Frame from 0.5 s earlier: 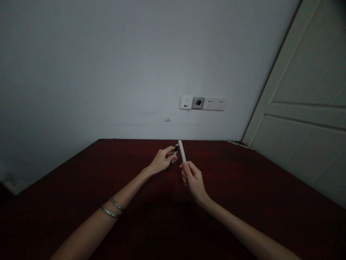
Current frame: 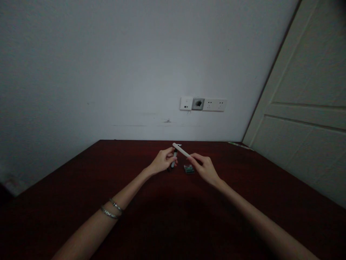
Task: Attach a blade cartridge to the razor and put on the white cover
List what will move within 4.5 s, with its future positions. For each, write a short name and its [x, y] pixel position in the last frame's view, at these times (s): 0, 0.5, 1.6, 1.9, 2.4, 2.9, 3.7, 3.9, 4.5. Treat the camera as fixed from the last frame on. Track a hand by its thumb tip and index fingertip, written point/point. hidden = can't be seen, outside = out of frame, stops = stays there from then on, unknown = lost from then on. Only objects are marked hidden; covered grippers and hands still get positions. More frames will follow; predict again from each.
white toothbrush: [187, 155] [191, 152] [194, 160] [190, 162] [195, 160] [198, 158] [186, 160] [180, 168] [184, 161]
right hand: [190, 158]/[187, 161] [196, 155]/[193, 157] [196, 162]/[195, 168] [195, 164]/[195, 170] [197, 162]/[196, 167] [201, 160]/[200, 165] [185, 166]/[183, 171] [183, 168]/[181, 174] [184, 165]/[181, 169]

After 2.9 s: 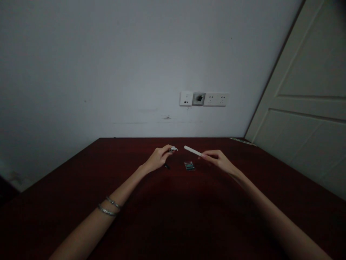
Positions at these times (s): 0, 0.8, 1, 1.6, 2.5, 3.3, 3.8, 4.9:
black and gray razor handle: [171, 150] [177, 156] [176, 155] [175, 149] [175, 149] [169, 150] [172, 153] [179, 151]
white toothbrush: [198, 154] [186, 156] [180, 164] [184, 158] [184, 166] [189, 179] stops
left hand: [172, 153]/[175, 152] [181, 158]/[180, 154] [181, 157]/[180, 154] [177, 155]/[178, 151] [176, 153]/[177, 149] [171, 151]/[172, 148] [174, 154]/[175, 152] [182, 152]/[183, 148]
right hand: [202, 156]/[200, 161] [185, 162]/[184, 168] [183, 164]/[181, 171] [184, 162]/[181, 166] [185, 169]/[181, 172] [193, 180]/[189, 180] [190, 181]/[185, 181] [190, 164]/[188, 167]

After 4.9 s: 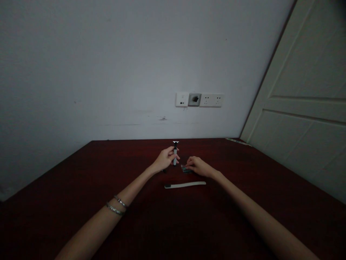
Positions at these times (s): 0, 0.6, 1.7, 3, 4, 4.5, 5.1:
green and black blade cartridge: hidden [184, 167] [179, 155] [179, 144] [175, 147] stops
left hand: [178, 155]/[179, 151] [176, 156]/[177, 152] [178, 153]/[176, 149] [174, 158]/[171, 155] [180, 166]/[177, 162] stops
right hand: [186, 168]/[185, 170] [187, 167]/[186, 169] [183, 156]/[180, 154] [183, 144]/[182, 144] [180, 147]/[177, 147] [180, 148]/[177, 149] [181, 148]/[178, 150]

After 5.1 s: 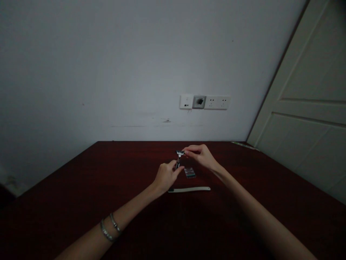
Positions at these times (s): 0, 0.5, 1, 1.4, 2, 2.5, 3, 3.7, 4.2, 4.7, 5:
black and gray razor handle: [177, 164] [176, 164] [176, 164] [176, 164] [173, 158] [169, 155] [173, 161] [175, 173] [175, 173] [176, 177] [176, 177]
green and black blade cartridge: [181, 152] [180, 153] [180, 153] [179, 151] [178, 147] [169, 141] [172, 146] [172, 162] [170, 163] hidden hidden
green and black blade cartridge: [166, 174] [166, 174] [166, 174] [166, 174] [166, 174] [166, 174] [166, 174] hidden hidden [170, 160] [172, 161]
left hand: [183, 168]/[180, 168] [181, 167]/[179, 167] [180, 166]/[178, 166] [180, 166]/[178, 166] [177, 161]/[176, 158] [172, 153]/[172, 151] [175, 159]/[176, 157] [170, 176]/[164, 173] [169, 174]/[165, 171] [167, 157]/[170, 160] [170, 158]/[173, 162]
right hand: [185, 152]/[182, 154] [185, 152]/[181, 154] [184, 153]/[180, 155] [185, 153]/[180, 154] [186, 150]/[183, 145] [174, 164]/[173, 166] [171, 170]/[177, 175] [175, 179]/[179, 182] [174, 180]/[179, 183] [180, 157]/[177, 158] [178, 159]/[176, 160]

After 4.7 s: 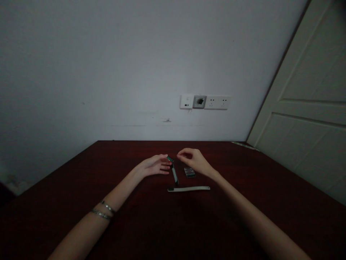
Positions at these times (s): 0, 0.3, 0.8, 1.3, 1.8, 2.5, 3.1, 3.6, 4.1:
green and black blade cartridge: [170, 159] [172, 160] [174, 164] [176, 166] [178, 153] [177, 152] [175, 156] [179, 164] [188, 166]
left hand: [167, 156]/[169, 160] [170, 158]/[173, 161] [172, 162]/[175, 167] [173, 163]/[176, 169] [174, 158]/[175, 160] [177, 156]/[177, 158] [171, 158]/[173, 160] [174, 164]/[176, 167] [183, 174]/[182, 160]
right hand: [179, 156]/[177, 158] [178, 158]/[176, 159] [177, 160]/[175, 163] [176, 163]/[175, 165] [180, 149]/[179, 152] [180, 150]/[179, 151] [183, 152]/[182, 154] [180, 163]/[180, 164] [189, 164]/[189, 167]

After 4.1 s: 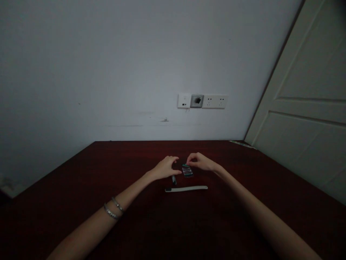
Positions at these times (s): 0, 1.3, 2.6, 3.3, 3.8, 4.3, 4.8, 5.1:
black and gray razor handle: [174, 178] [174, 178] [169, 167] [230, 163] [232, 166] [239, 167] stops
clear plastic cartridge tray: [187, 172] [187, 171] [190, 171] [188, 171] [188, 171] [192, 169] [211, 178] [213, 179]
green and black blade cartridge: hidden [168, 162] [167, 162] [223, 157] [224, 159] stops
left hand: [181, 174]/[179, 159] [187, 178]/[187, 164] [166, 153]/[169, 151] [186, 178]/[187, 164] [186, 177]/[188, 164] [191, 174]/[193, 159] [209, 186]/[211, 163] [212, 189]/[214, 166]
right hand: [187, 164]/[187, 166] [190, 169]/[188, 172] [172, 171]/[171, 169] [229, 166]/[229, 164] [230, 169]/[230, 167] [223, 168]/[221, 161] [218, 189]/[212, 173] [221, 190]/[214, 175]

